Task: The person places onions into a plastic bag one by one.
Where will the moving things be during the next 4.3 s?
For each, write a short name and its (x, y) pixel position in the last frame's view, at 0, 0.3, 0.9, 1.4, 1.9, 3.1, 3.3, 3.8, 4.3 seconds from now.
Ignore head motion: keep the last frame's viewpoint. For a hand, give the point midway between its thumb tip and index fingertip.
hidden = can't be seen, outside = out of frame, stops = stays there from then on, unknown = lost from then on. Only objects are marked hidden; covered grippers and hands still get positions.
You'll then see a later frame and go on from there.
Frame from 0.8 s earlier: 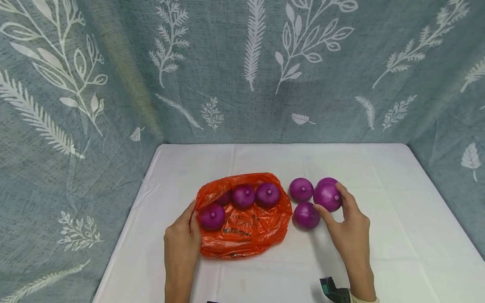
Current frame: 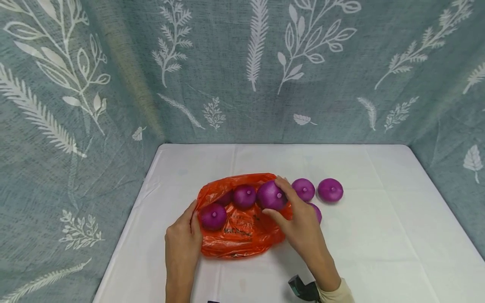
purple onion: (272, 197) (260, 199) (245, 209) (239, 215) stops
right hand: (259, 194) (247, 198) (232, 208) (226, 213) (225, 215) (244, 198) (261, 188) (316, 179) (323, 189)

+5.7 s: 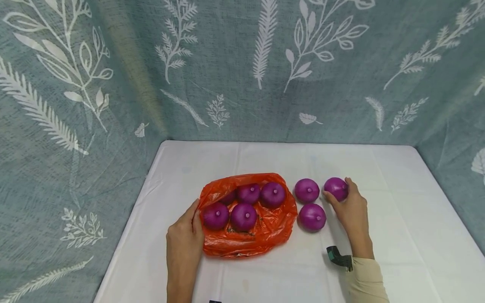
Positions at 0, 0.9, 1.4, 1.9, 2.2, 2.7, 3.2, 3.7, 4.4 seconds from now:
purple onion: (336, 189) (335, 182) (313, 185) (292, 197) (278, 205) (268, 213) (264, 216) stops
right hand: (325, 185) (323, 181) (300, 184) (278, 196) (265, 202) (255, 211) (252, 213) (252, 215) (259, 208)

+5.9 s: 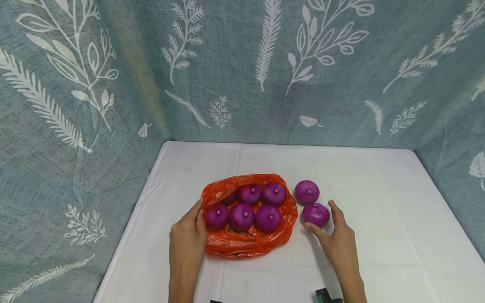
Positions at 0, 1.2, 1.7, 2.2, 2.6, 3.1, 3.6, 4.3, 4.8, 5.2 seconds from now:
purple onion: (315, 216) (313, 209) (275, 205) (239, 219) (230, 227) (224, 233) (224, 236) stops
right hand: (308, 210) (299, 208) (264, 205) (228, 218) (218, 226) (216, 232) (215, 234) (220, 234) (278, 194) (299, 195)

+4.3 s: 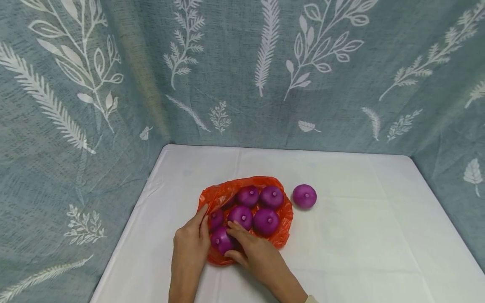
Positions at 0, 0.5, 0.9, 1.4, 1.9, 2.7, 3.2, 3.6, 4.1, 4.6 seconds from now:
purple onion: (304, 196) (304, 196) (304, 196) (304, 196) (305, 195) (304, 190) (294, 186) (272, 202) (254, 224) (248, 237)
right hand: (217, 237) (275, 198) (297, 199) (294, 196) (295, 192) (292, 187) (281, 185) (258, 200) (240, 220) (235, 231)

